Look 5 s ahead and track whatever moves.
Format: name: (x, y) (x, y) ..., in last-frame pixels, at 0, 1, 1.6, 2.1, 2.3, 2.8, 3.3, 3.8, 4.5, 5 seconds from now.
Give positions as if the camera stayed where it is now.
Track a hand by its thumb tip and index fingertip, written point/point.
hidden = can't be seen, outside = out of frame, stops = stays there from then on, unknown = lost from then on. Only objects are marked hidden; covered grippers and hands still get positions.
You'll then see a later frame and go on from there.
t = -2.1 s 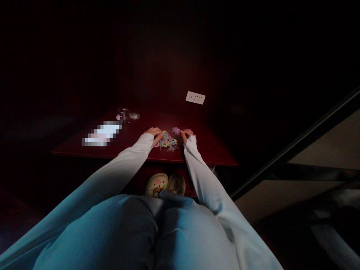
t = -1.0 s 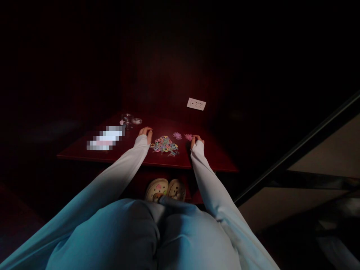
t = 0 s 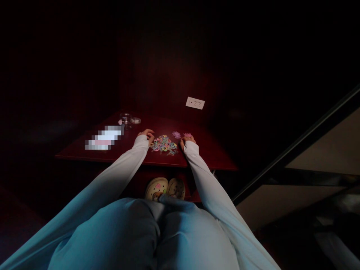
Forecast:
left hand: (152, 137)/(153, 134) (153, 136)/(157, 138) (153, 137)/(157, 138) (151, 136)/(156, 137) (152, 136)/(156, 138) (155, 137)/(158, 137) (159, 143)/(160, 141) (160, 142)/(158, 143) (155, 137)/(157, 136) (153, 131)/(156, 132)
right hand: (181, 140)/(180, 141) (168, 141)/(167, 140) (175, 138)/(172, 136) (174, 138)/(172, 137) (175, 139)/(172, 137) (166, 139)/(163, 137) (164, 138)/(163, 136) (162, 140)/(160, 138) (169, 141)/(168, 139) (158, 147)/(158, 140)

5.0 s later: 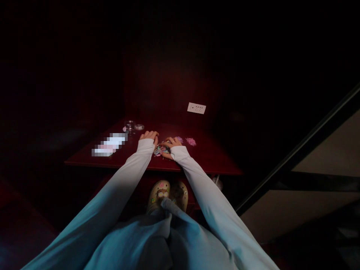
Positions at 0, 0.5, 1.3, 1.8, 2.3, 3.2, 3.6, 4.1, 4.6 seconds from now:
left hand: (155, 137)/(158, 138) (159, 141)/(160, 142) (158, 141)/(158, 142) (155, 141)/(156, 142) (156, 141)/(157, 142) (161, 145)/(159, 146) (159, 143)/(158, 144) (159, 139)/(158, 142) (157, 140)/(158, 142)
right hand: (161, 152)/(160, 145) (172, 143)/(171, 145) (170, 142)/(169, 142) (164, 149)/(163, 145) (171, 140)/(173, 141) (171, 140)/(173, 140) (171, 142)/(172, 142) (171, 141)/(172, 141) (169, 143)/(167, 141)

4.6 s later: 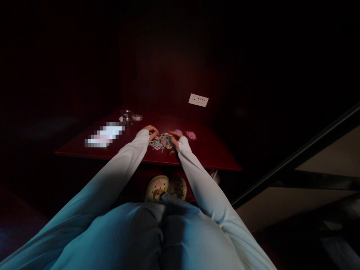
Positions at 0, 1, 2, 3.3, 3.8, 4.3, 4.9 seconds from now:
left hand: (157, 132)/(157, 134) (157, 133)/(158, 135) (159, 134)/(159, 136) (165, 136)/(164, 137) stops
right hand: (168, 136)/(167, 134) (159, 149)/(159, 146) (168, 137)/(168, 139) (171, 138)/(172, 135) (170, 135)/(170, 138) stops

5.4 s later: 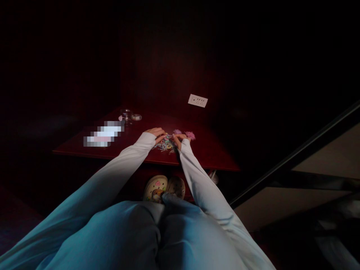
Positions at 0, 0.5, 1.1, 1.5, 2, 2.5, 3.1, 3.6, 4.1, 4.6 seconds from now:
left hand: (165, 136)/(165, 137) (164, 135)/(164, 137) (165, 135)/(165, 137) (164, 137)/(164, 138) (162, 136)/(160, 139) (162, 137)/(161, 140) (163, 138)/(162, 140) (167, 143)/(166, 142) stops
right hand: (172, 135)/(171, 138) (177, 132)/(176, 135) (185, 129)/(184, 133) (185, 133)/(182, 134) (169, 142)/(168, 141) (167, 148)/(165, 146) (168, 145)/(168, 144) (169, 142)/(169, 143) stops

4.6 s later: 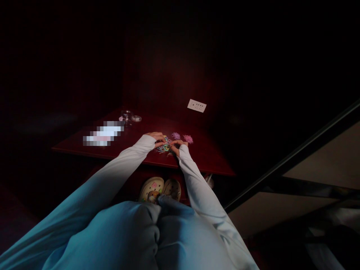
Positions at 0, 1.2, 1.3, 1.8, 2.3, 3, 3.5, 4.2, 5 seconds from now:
left hand: (165, 143)/(165, 143) (166, 143)/(166, 144) (166, 143)/(166, 144) (166, 142)/(166, 143) (165, 141)/(166, 139) (152, 128)/(153, 125) (157, 138)/(159, 133) (153, 140)/(156, 137) (158, 140)/(160, 138)
right hand: (169, 145)/(169, 145) (169, 143)/(169, 143) (171, 142)/(171, 140) (168, 142)/(168, 144) (200, 127)/(198, 129) (187, 139)/(186, 138) (172, 141)/(171, 137) (173, 146)/(172, 144) (176, 139)/(175, 139)

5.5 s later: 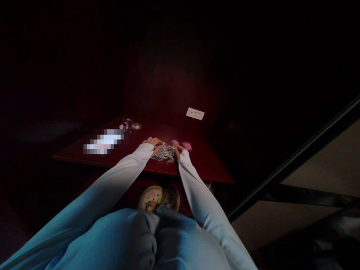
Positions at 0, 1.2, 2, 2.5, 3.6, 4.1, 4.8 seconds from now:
left hand: (160, 146)/(162, 145) (153, 138)/(159, 140) (156, 147)/(160, 146) (157, 149)/(160, 147) (157, 148)/(160, 147) (157, 148)/(160, 147) (167, 146)/(171, 144)
right hand: (172, 146)/(172, 146) (171, 146)/(169, 149) (167, 151)/(164, 150) (171, 150)/(166, 149) (176, 147)/(175, 154) (167, 151)/(171, 155) (169, 145)/(169, 152)

